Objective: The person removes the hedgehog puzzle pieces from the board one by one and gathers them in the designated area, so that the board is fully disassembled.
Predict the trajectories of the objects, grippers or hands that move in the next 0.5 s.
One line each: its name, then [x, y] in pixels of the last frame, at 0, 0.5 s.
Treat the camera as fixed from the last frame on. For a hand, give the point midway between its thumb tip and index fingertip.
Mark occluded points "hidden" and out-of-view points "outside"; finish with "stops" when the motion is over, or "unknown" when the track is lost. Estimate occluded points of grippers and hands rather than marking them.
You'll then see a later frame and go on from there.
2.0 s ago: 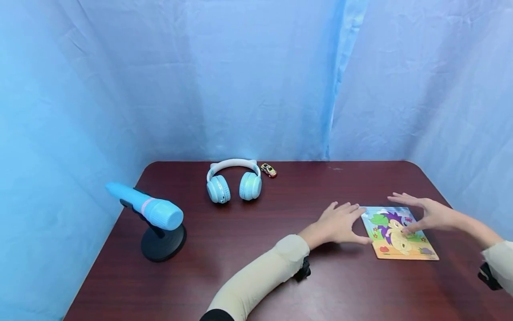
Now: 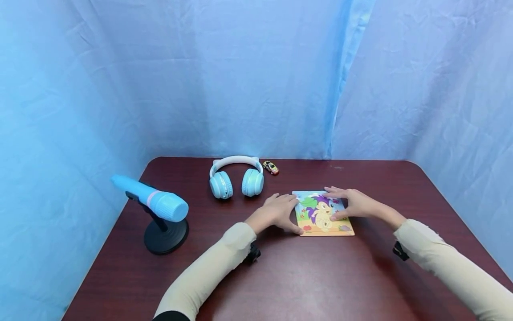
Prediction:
hedgehog puzzle board: [322, 213] [298, 212]
left hand: [306, 214] [281, 214]
right hand: [329, 205] [305, 205]

